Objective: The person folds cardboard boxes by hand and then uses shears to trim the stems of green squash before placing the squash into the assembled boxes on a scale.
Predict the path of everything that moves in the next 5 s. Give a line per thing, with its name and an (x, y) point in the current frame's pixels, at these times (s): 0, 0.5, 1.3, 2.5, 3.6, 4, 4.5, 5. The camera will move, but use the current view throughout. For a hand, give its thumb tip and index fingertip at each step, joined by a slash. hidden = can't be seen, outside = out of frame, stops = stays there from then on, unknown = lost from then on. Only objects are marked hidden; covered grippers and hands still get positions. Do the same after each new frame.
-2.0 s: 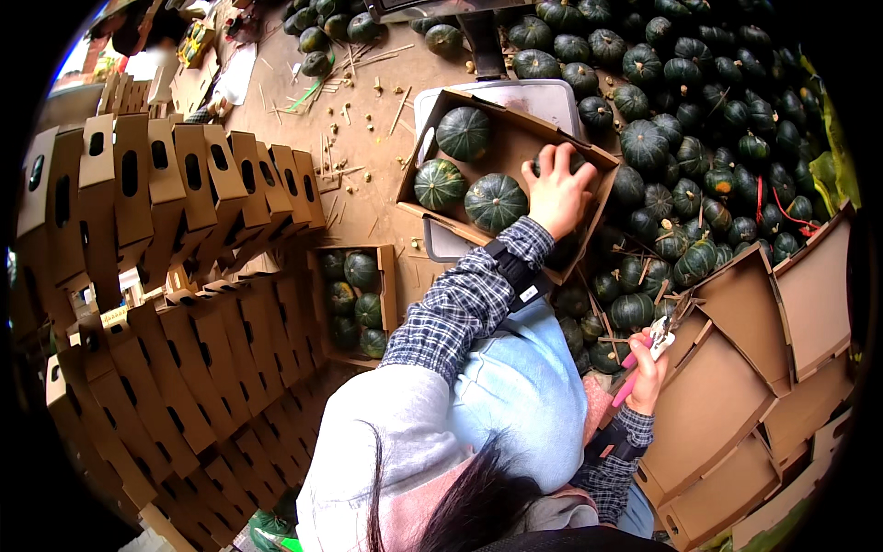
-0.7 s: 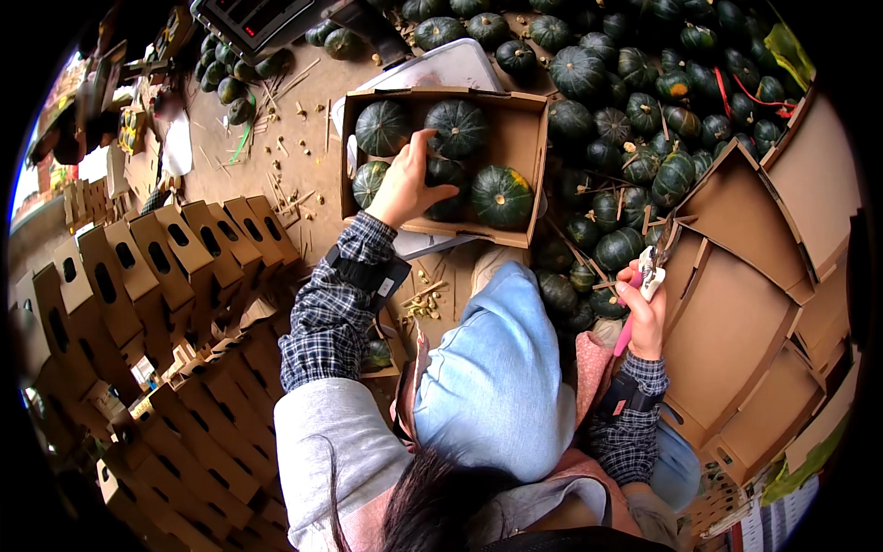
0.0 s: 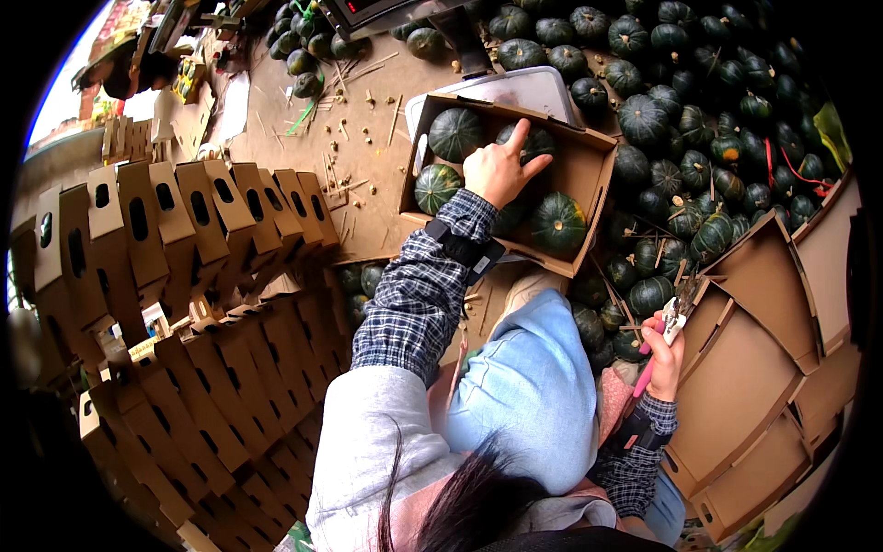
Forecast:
pink-handled shears: (671, 320) (672, 314) (688, 291) (750, 394) (770, 414) (758, 418) (798, 444) (731, 266)
open cardboard box: (508, 182) (508, 182) (453, 259) (373, 333) stops
open cardboard box: (728, 393) (728, 393) (728, 393) (728, 393) (726, 387) (715, 410) (535, 151) (589, 177)
dark green squash: (455, 134) (455, 134) (404, 230) hidden hidden hidden hidden hidden
striped green squash: (439, 189) (439, 189) (404, 288) hidden hidden hidden hidden hidden
dark green squash: (505, 214) (505, 214) (451, 289) hidden hidden hidden hidden hidden
dark green squash: (528, 146) (528, 146) (458, 213) hidden hidden hidden hidden hidden
green squash with yellow patch: (559, 221) (559, 221) (508, 274) hidden hidden hidden hidden hidden
left hand: (546, 162)/(524, 121) (445, 216)/(469, 252) (429, 305)/(434, 297) (453, 298)/(450, 287) (444, 237)/(439, 202) (694, 402)/(696, 421) (501, 235)/(505, 233) (671, 146)/(690, 126)
right hand: (650, 330)/(657, 313) (650, 325)/(655, 309) (666, 305)/(663, 285) (731, 389)/(750, 384) (754, 421)/(762, 427) (746, 422)/(753, 423) (779, 445)/(801, 401) (703, 267)/(700, 257)

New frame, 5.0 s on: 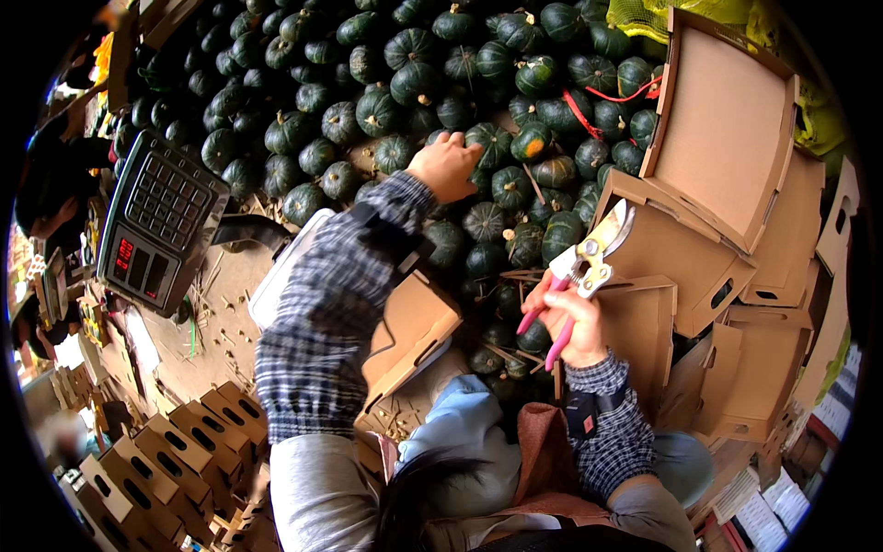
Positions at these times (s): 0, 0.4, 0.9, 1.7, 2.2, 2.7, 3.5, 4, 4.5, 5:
pink-handled shears: (582, 266) (556, 283) (569, 288) (481, 306) (541, 266) (493, 275) (499, 276) (517, 288) (475, 309) (492, 283)
ribbed green squash: (487, 145) (490, 137) (448, 209) hidden hidden (346, 323) stops
dark green squash: (414, 84) (414, 84) (414, 84) (412, 83) (433, 175) (420, 270) (385, 321) stops
dark green squash: (378, 112) (378, 112) (378, 112) (378, 112) (378, 112) (378, 112) (378, 112) (366, 139) (413, 303) (418, 297)
left hand: (470, 191)/(478, 153) (488, 177)/(507, 136) (403, 175)/(440, 174) (421, 112)/(411, 65) (408, 141)/(431, 142) (384, 250)/(401, 225) (382, 179)/(381, 139) (371, 144)/(345, 129) (370, 279)/(421, 264) (390, 278)/(421, 256)
right hand: (552, 294)/(546, 283) (536, 307)/(531, 293) (539, 313)/(559, 271) (466, 338)/(469, 298) (521, 296)/(561, 245) (498, 306)/(526, 255) (491, 295)/(506, 281) (493, 327)/(517, 277) (480, 332)/(506, 279) (510, 290)/(519, 264)

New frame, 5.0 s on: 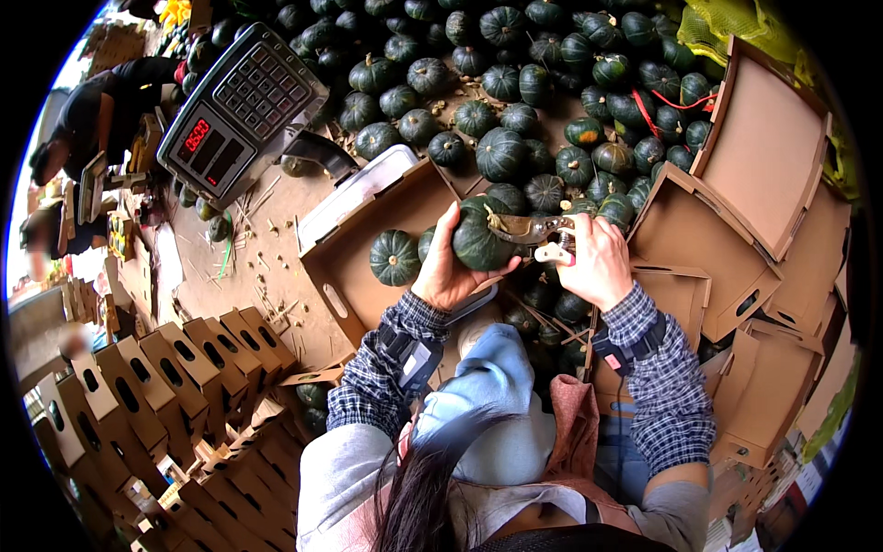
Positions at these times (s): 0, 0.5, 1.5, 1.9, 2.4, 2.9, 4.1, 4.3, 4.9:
pink-handled shears: (549, 237) (549, 256) (600, 284) (591, 285) (610, 271) (552, 326) (536, 312) (563, 299) (597, 320)
dark green squash: (483, 232) (376, 303) stops
small mottled green squash: (377, 141) (377, 141) (323, 249) (331, 257) (341, 266) stops
large green squash: (535, 84) (535, 84) (535, 84) (535, 84) (552, 92) (441, 270) (478, 305) (486, 312) (419, 268)
left hand: (459, 209)/(488, 199) (381, 276)/(361, 256) (301, 249)/(312, 226) (418, 181)/(424, 159) (570, 104)/(549, 81) (388, 237)/(460, 217) (464, 266)/(499, 282) (466, 272)/(510, 282) (402, 269)/(418, 229)
right hand: (564, 247)/(577, 225) (549, 273)/(565, 244) (580, 300)/(589, 266) (569, 303)/(579, 274) (582, 296)/(592, 260) (535, 346)/(563, 293) (546, 320)/(556, 306) (548, 312)/(566, 301) (582, 330)/(581, 321)

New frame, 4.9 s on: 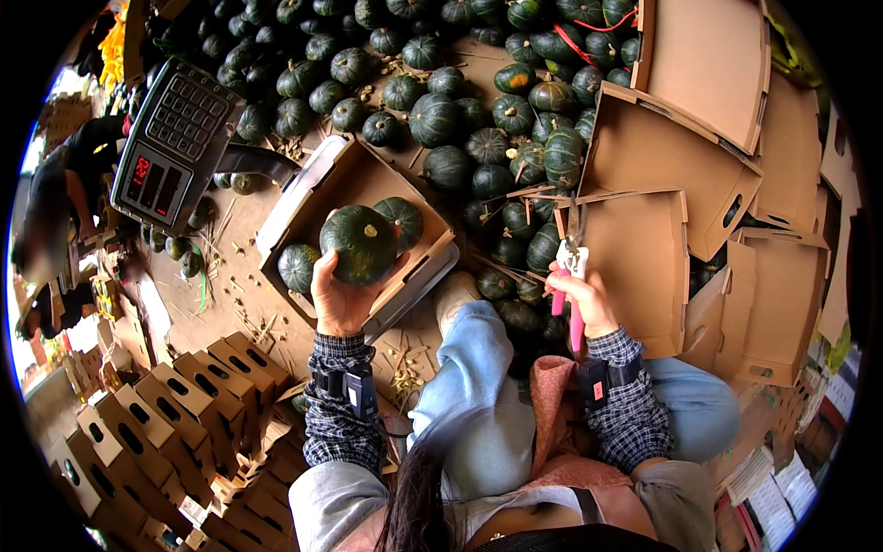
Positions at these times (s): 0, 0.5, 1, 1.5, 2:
pink-handled shears: (573, 262) (666, 247) (657, 251) (649, 229) (640, 223)
large green squash: (359, 244) (513, 159) (505, 118) (555, 96) (560, 91)
left hand: (341, 249)/(356, 207) (524, 183)/(513, 138) (498, 169)/(492, 148) (553, 111)/(547, 88) (559, 73)/(544, 78)
right hand: (557, 276)/(556, 267) (650, 257)/(638, 244) (633, 263)/(634, 242) (626, 243)/(628, 220) (612, 243)/(616, 217)

